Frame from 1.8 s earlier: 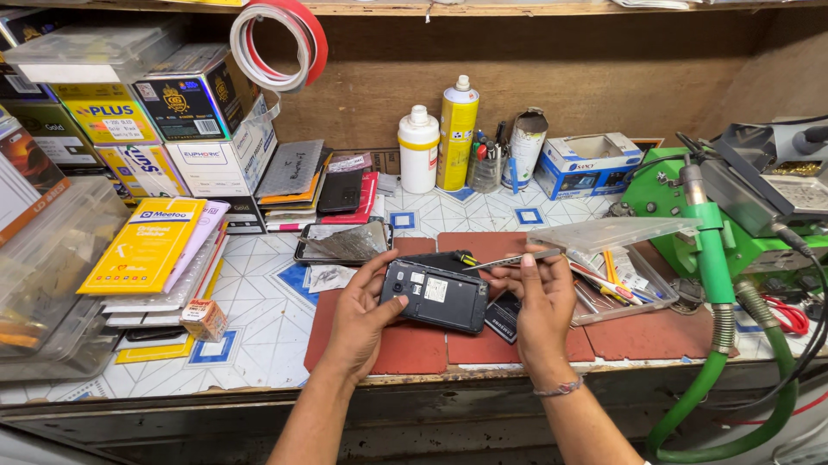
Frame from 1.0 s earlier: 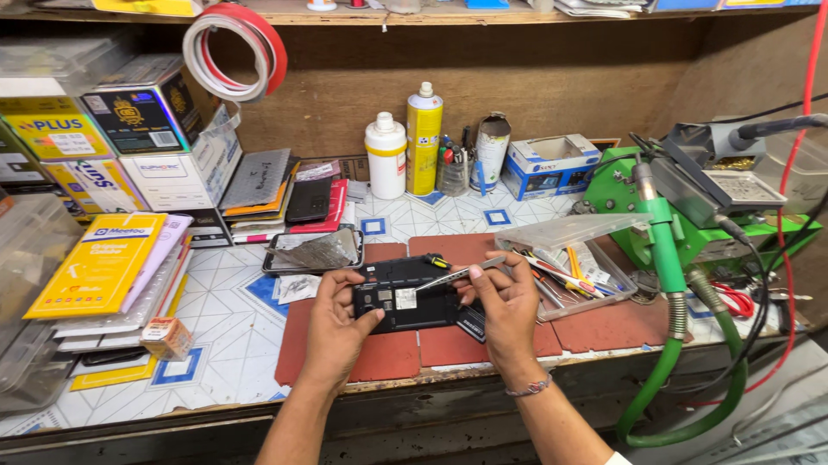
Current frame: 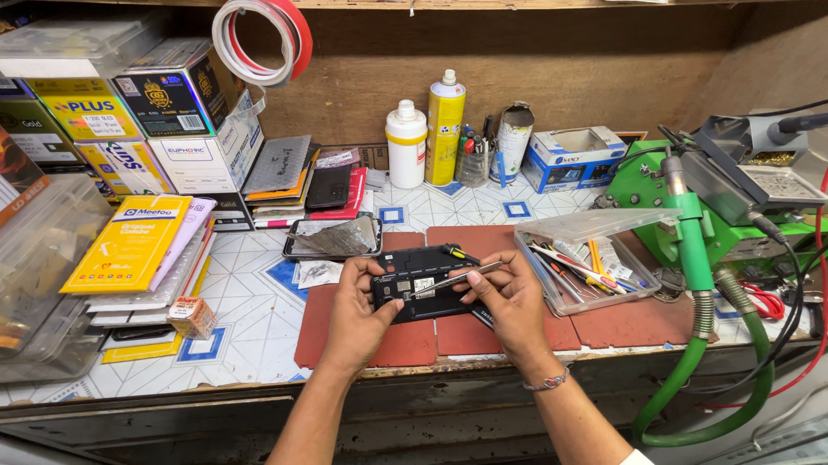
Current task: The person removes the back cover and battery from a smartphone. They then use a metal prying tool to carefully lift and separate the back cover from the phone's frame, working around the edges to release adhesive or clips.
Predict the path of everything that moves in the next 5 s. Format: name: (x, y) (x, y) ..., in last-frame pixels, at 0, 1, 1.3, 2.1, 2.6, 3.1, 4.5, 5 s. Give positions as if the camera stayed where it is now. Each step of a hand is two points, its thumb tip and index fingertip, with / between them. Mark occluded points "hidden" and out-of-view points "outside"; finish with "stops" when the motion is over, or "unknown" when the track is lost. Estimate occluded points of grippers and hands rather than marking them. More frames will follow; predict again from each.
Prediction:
left hand: (402, 304)/(382, 272) (398, 304)/(393, 286) (397, 304)/(395, 291) (399, 304)/(397, 292) (397, 303)/(397, 291) (397, 304)/(396, 292) (396, 305)/(392, 298) (396, 307)/(393, 300)

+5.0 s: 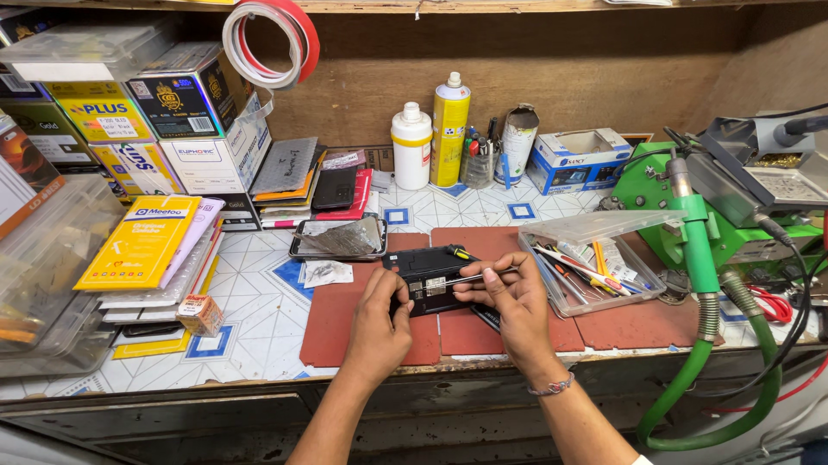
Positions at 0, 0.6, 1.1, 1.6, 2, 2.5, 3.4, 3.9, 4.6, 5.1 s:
left hand: (402, 306)/(399, 299) (401, 306)/(399, 301) (398, 307)/(395, 300) (395, 307)/(391, 299) (395, 306)/(393, 298) (397, 305)/(394, 300) (401, 300)/(392, 273) (414, 328)/(402, 261) (433, 324)/(402, 268) (433, 323)/(402, 267)
right hand: (492, 269)/(496, 267) (490, 269)/(494, 267) (470, 278)/(487, 260) (464, 275)/(482, 254) (462, 275)/(479, 252) (459, 273)/(476, 251) (468, 269)/(494, 242) (475, 264)/(501, 240) (467, 269)/(496, 239) (461, 274)/(485, 243)

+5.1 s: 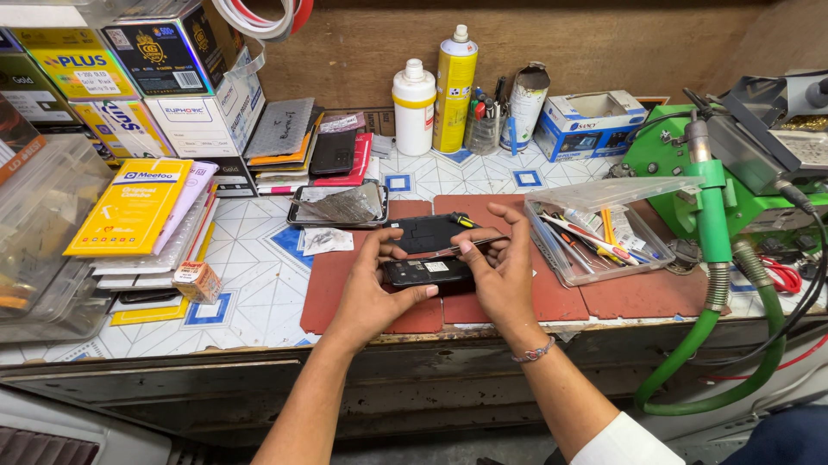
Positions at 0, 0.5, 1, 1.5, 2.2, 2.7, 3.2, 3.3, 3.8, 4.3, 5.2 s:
metal tweezers (prying tool): (468, 245) (465, 246) (461, 252) (458, 248) (499, 237) (497, 228) (504, 227) (501, 227) (518, 227) (512, 222) (504, 222)
left hand: (433, 293)/(402, 234) (436, 298)/(404, 230) (439, 304)/(408, 235) (439, 305)/(410, 242) (441, 304)/(411, 246) (441, 302)/(414, 273) stops
right hand: (464, 242)/(489, 210) (459, 246)/(479, 213) (439, 260)/(474, 205) (438, 251)/(445, 244) (486, 227)/(496, 230) (482, 229)/(487, 219) (493, 223)/(491, 206) (489, 225)/(494, 208) (508, 220)/(511, 221) (493, 221)/(503, 217) (480, 228)/(501, 208)

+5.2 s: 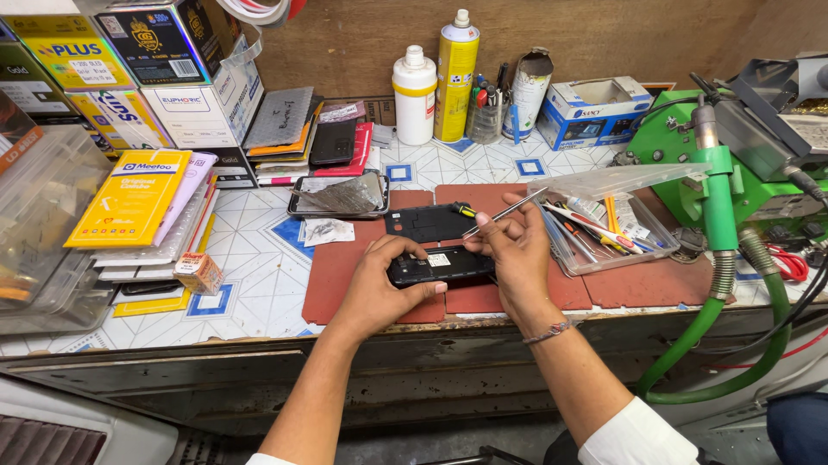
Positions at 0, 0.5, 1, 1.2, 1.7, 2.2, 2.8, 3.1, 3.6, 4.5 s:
metal tweezers (prying tool): (506, 212) (495, 228) (490, 231) (491, 231) (494, 230) (495, 234) (493, 234) (502, 234) (504, 227) (492, 234)
right hand: (482, 218)/(503, 198) (467, 232)/(483, 230) (469, 230)/(481, 229) (467, 231)/(479, 229) (466, 232)/(479, 231) (464, 235)/(483, 241) (465, 236)/(482, 240) (471, 230)/(488, 237) (473, 230)/(485, 233) (467, 236)/(482, 240)

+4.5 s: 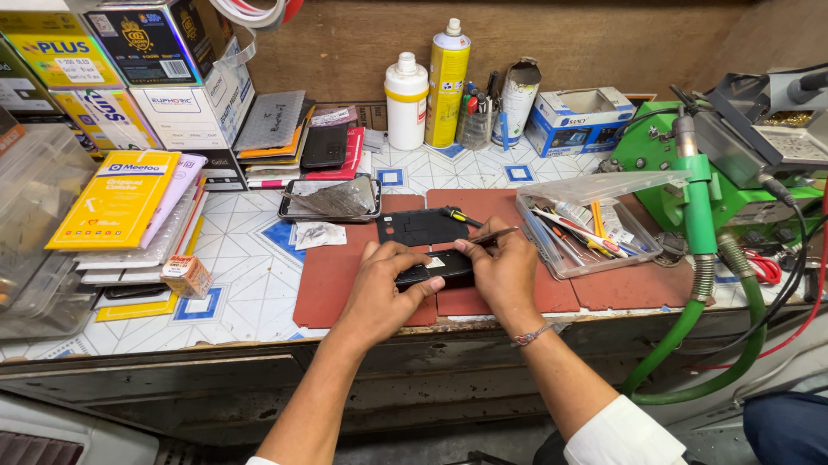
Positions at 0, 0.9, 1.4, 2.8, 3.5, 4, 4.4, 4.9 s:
metal tweezers (prying tool): (484, 238) (479, 233) (499, 238) (469, 246) (470, 248) (460, 252) (452, 254) (445, 253)
left hand: (442, 288)/(426, 263) (442, 283)/(425, 260) (440, 282)/(421, 250) (439, 287)/(421, 259) (439, 286)/(422, 259) (440, 287)/(421, 259) (440, 292)/(418, 244) (440, 290)/(412, 249)
right hand: (459, 239)/(474, 243) (465, 236)/(474, 237) (485, 241)/(496, 236) (469, 252)/(480, 244) (468, 250)/(476, 243) (464, 253)/(469, 247) (462, 257)/(468, 255) (454, 254)/(460, 246)

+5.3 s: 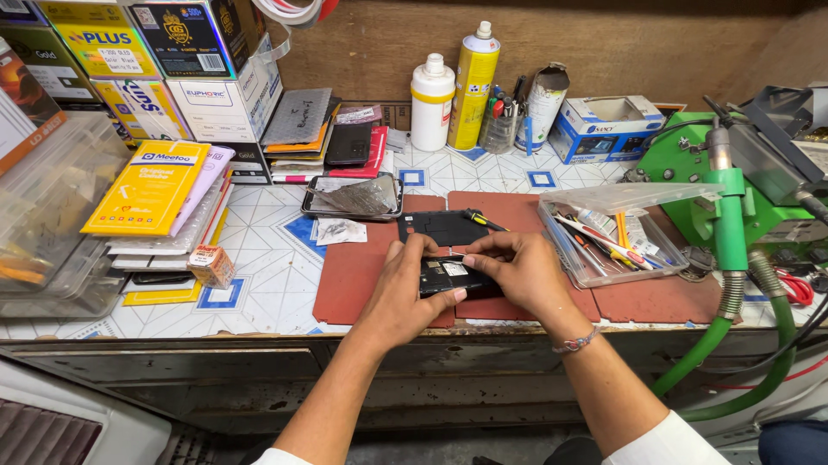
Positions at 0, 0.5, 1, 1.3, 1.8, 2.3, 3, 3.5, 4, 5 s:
black smartphone without back cover: (454, 275) (453, 275) (445, 272) (446, 274) (445, 276) (446, 278) (448, 278) (449, 276) (448, 277) (434, 261)
metal tweezers (prying tool): (463, 258) (461, 258) (452, 257) (451, 258) (453, 253) (453, 265) (462, 255) (461, 251) (461, 252) (478, 251)
left hand: (461, 296)/(433, 256) (461, 295)/(433, 257) (459, 289)/(426, 254) (462, 293)/(427, 255) (464, 288)/(430, 255) (466, 291)/(429, 259) (462, 295)/(431, 261) (463, 290)/(430, 257) (464, 291)/(429, 258) (428, 273)/(396, 224)
right hand: (470, 262)/(476, 253) (465, 258)/(470, 250) (458, 259)/(459, 253) (463, 265)/(463, 260) (458, 257)/(459, 251) (457, 256)/(468, 258) (455, 261)/(468, 257) (456, 256)/(466, 254) (450, 258)/(463, 252) (468, 253)/(470, 257)

